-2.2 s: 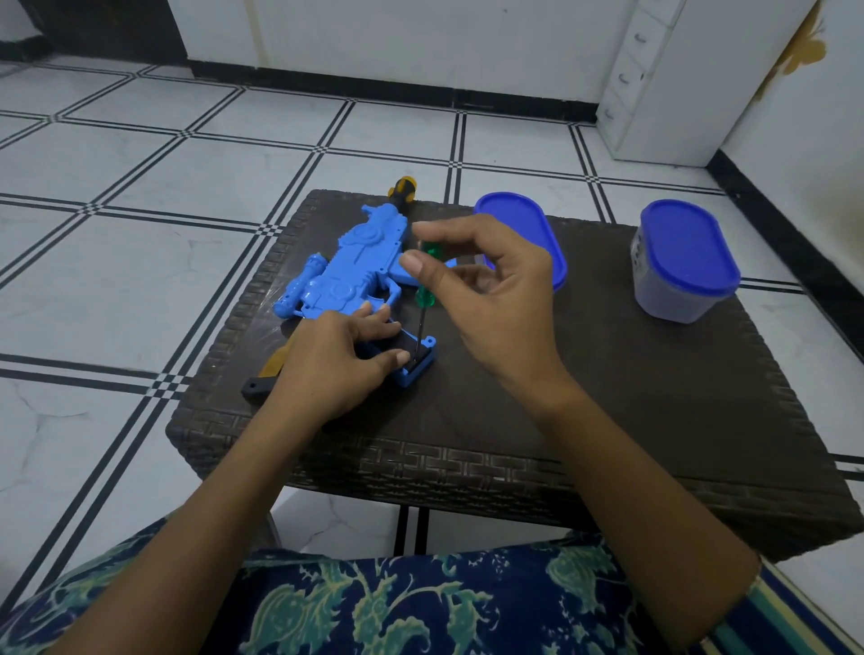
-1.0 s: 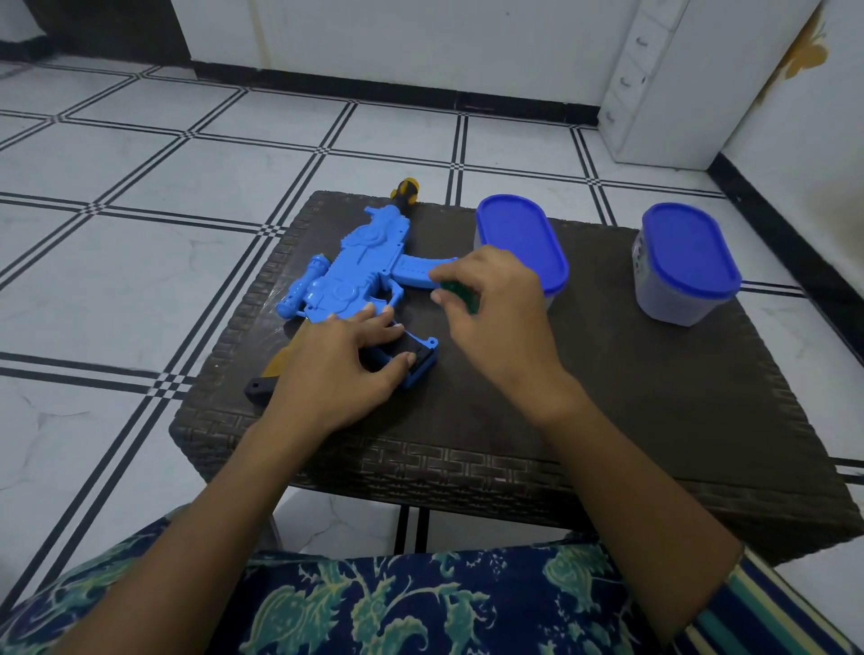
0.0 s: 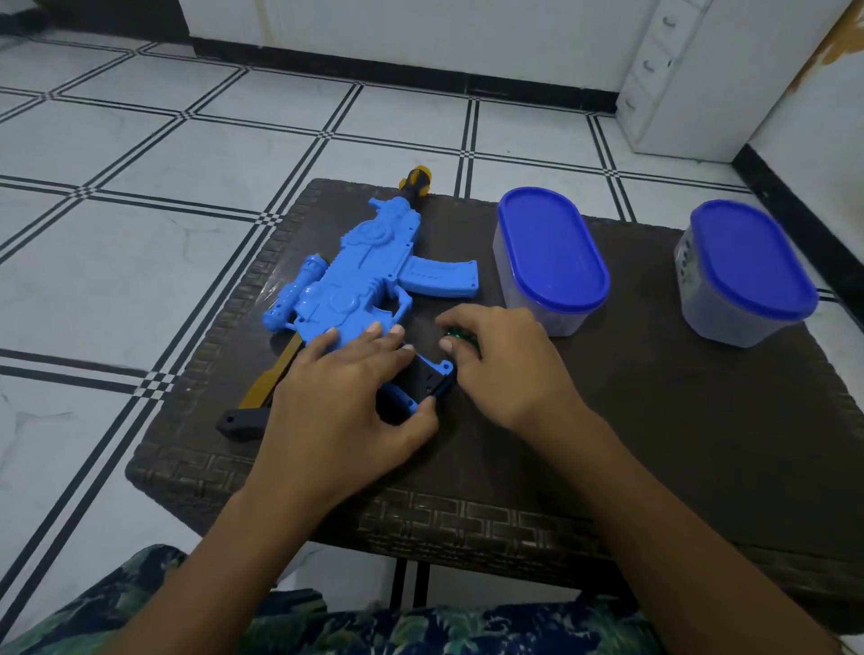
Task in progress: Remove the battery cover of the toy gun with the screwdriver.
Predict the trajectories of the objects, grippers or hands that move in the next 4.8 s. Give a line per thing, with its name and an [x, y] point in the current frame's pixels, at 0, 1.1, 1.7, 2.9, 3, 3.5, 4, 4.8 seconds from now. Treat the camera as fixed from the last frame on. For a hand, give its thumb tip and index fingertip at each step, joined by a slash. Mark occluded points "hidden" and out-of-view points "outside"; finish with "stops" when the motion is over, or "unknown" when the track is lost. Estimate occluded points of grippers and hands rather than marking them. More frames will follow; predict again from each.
green-handled screwdriver: [462, 335] [469, 308] [460, 310] [443, 317] [449, 310] [433, 322] [430, 325] [439, 314]
right hand: [447, 334]/[437, 311] [482, 241]/[489, 217] [476, 246]/[485, 215] [431, 263]/[455, 228] [439, 255]/[460, 220] [411, 270]/[424, 226] [409, 270]/[423, 225] [456, 249]/[441, 219]

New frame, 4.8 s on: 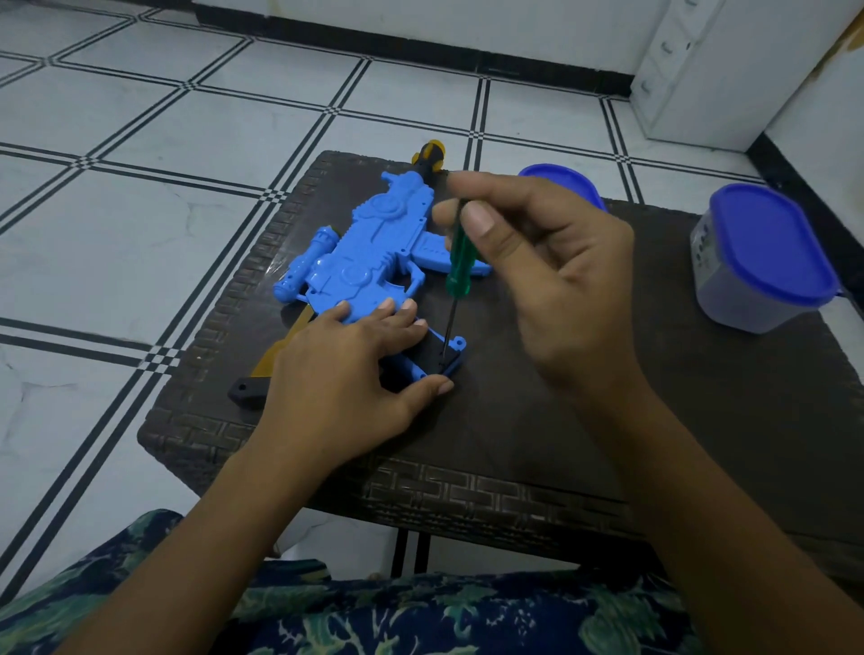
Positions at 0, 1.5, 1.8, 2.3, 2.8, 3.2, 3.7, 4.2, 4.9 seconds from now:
right hand: [478, 219]/[463, 186] [476, 210]/[463, 185] [449, 219]/[450, 192] [458, 216]/[464, 192] [461, 210]/[468, 190] [457, 221]/[453, 195] [440, 234]/[445, 204] [456, 238]/[456, 201] [433, 244]/[440, 198]

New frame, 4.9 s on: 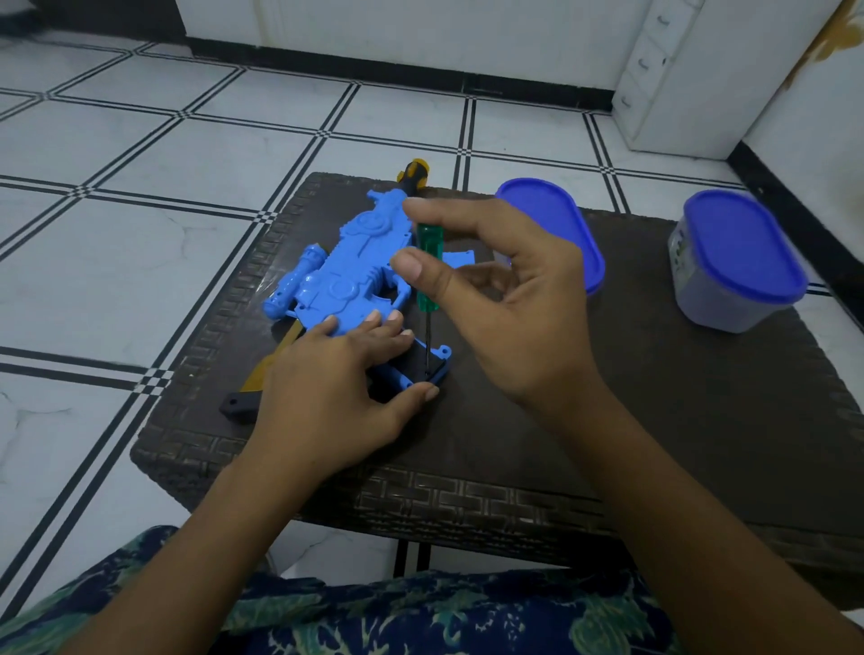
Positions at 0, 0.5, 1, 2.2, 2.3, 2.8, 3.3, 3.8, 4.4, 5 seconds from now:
green-handled screwdriver: [428, 303] [437, 296] [449, 292] [443, 298] [444, 298] [450, 297] [435, 303] [438, 309] stops
right hand: [410, 256]/[415, 213] [437, 247]/[433, 201] [455, 233]/[457, 193] [429, 246]/[444, 211] [437, 245]/[442, 207] [448, 256]/[450, 213] [426, 265]/[421, 223] [431, 260]/[430, 212] [425, 259]/[441, 224] [432, 249]/[440, 225]

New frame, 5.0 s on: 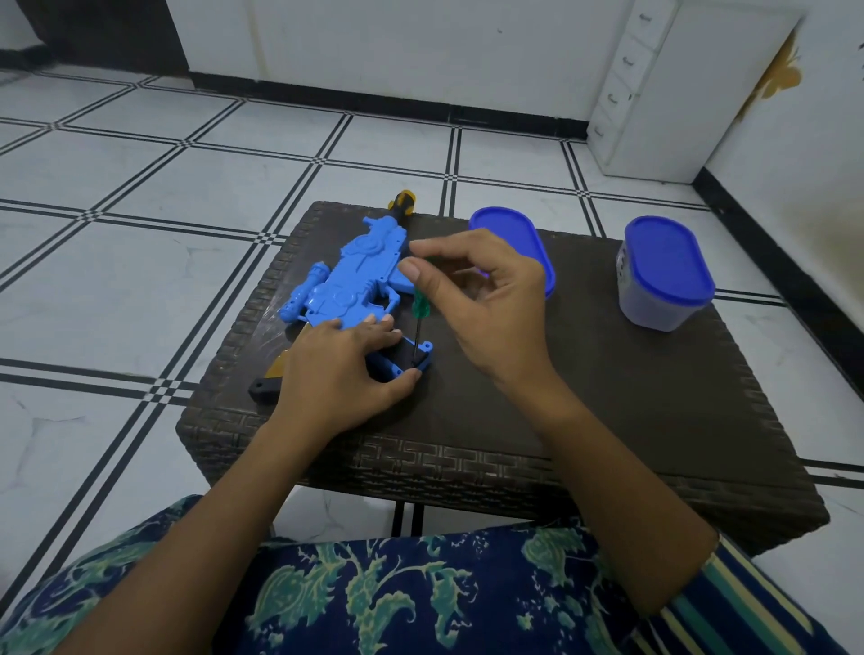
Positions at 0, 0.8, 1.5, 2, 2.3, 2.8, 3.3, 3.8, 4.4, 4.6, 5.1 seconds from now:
green-handled screwdriver: [420, 309] [418, 309] [428, 305] [425, 305] [418, 311] [426, 305] [431, 303] [442, 288] [456, 316] [453, 331] hidden
left hand: [417, 369]/[399, 332] [420, 368]/[399, 333] [417, 373]/[397, 334] [415, 376]/[398, 339] [417, 370]/[397, 337] [417, 372]/[399, 338] [418, 370]/[400, 337] [417, 372]/[399, 340] [417, 370]/[399, 340] [416, 370]/[399, 339] [404, 391]/[396, 328]
right hand: [415, 264]/[420, 247] [416, 267]/[414, 250] [423, 258]/[426, 234] [418, 263]/[424, 242] [415, 265]/[415, 252] [441, 258]/[427, 236] [436, 256]/[432, 233] [444, 253]/[454, 221] [445, 317]/[434, 286] [449, 334]/[434, 308] [395, 383]/[381, 317]

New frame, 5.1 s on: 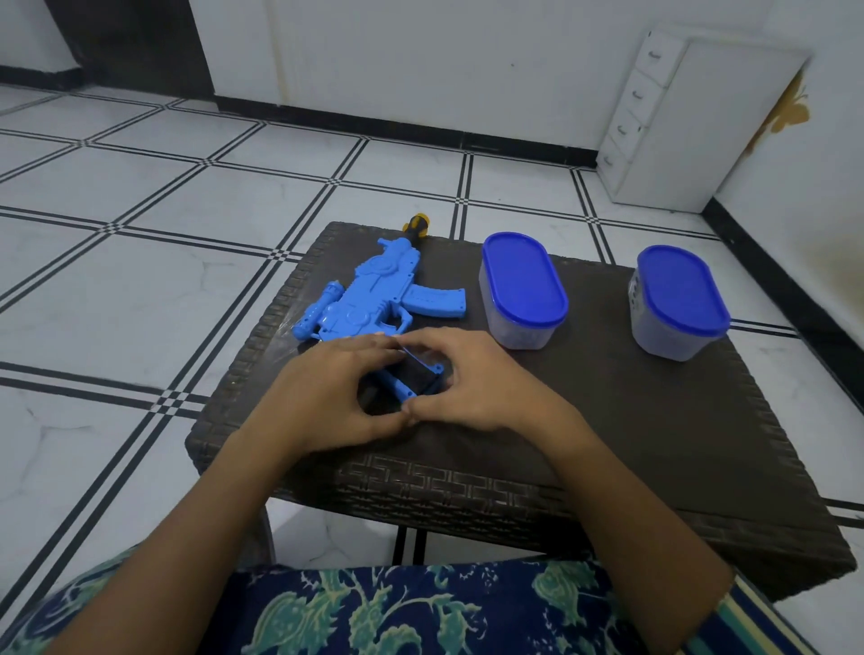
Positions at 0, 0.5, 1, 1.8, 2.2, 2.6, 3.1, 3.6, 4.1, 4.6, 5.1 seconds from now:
blue toy gun: [366, 305] [384, 290] [421, 293] [418, 315] [430, 302] [432, 298] [441, 298] [429, 302] [433, 276] [425, 252] [404, 254]
black battery cover: [412, 374] [408, 310] hidden hidden hidden hidden hidden hidden hidden hidden hidden
left hand: [415, 413]/[408, 348] [383, 393]/[385, 310] [403, 366]/[396, 294] [363, 368]/[380, 350] [392, 347]/[428, 360] [332, 369]/[326, 386] [333, 365]/[337, 288] [377, 364]/[360, 288] [330, 328]/[334, 268] [365, 359]/[370, 301] [331, 302]/[346, 263]
right hand: [405, 404]/[394, 337] [410, 344]/[420, 292] [397, 320]/[438, 227] [409, 329]/[464, 282] [424, 318]/[426, 319] [424, 322]/[419, 328] [429, 312]/[411, 323] [406, 326]/[395, 337] [409, 303]/[394, 311] [430, 299]/[425, 255] [404, 312]/[422, 247]

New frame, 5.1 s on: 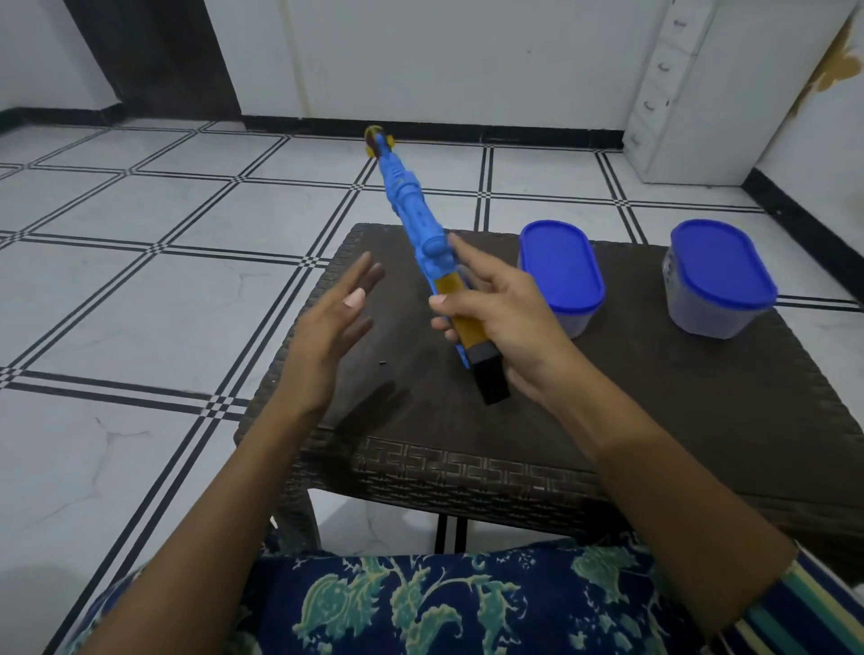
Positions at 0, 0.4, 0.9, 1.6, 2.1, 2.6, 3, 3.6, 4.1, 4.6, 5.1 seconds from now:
blue toy gun: [429, 246] [399, 266] [400, 292] [401, 296] [405, 297] [397, 293] [410, 298] [410, 298] [415, 296] stops
black battery cover: hidden hidden hidden [474, 329] [479, 328] [459, 340] [455, 346] [450, 356] [446, 364] [445, 365] [452, 335]
tiny screw: [382, 362] hidden hidden hidden hidden hidden hidden [500, 342] hidden hidden hidden
left hand: [362, 296]/[374, 259] [382, 273]/[386, 243] [382, 312]/[360, 281] [374, 345]/[368, 325] [385, 360]/[384, 365] [399, 325]/[400, 329] [476, 346]/[480, 352] [495, 347]/[491, 339] [469, 385]/[449, 347] [465, 380]/[437, 362] [433, 302]/[422, 343]
right hand: [432, 302]/[446, 238] [381, 348]/[409, 274] [412, 409]/[405, 332] [411, 420]/[403, 353] [457, 341]/[472, 307] [467, 377]/[469, 309] [475, 366]/[467, 338] [507, 342]/[504, 341] [550, 349]/[555, 360] [465, 388]/[443, 343] [437, 378]/[448, 314]

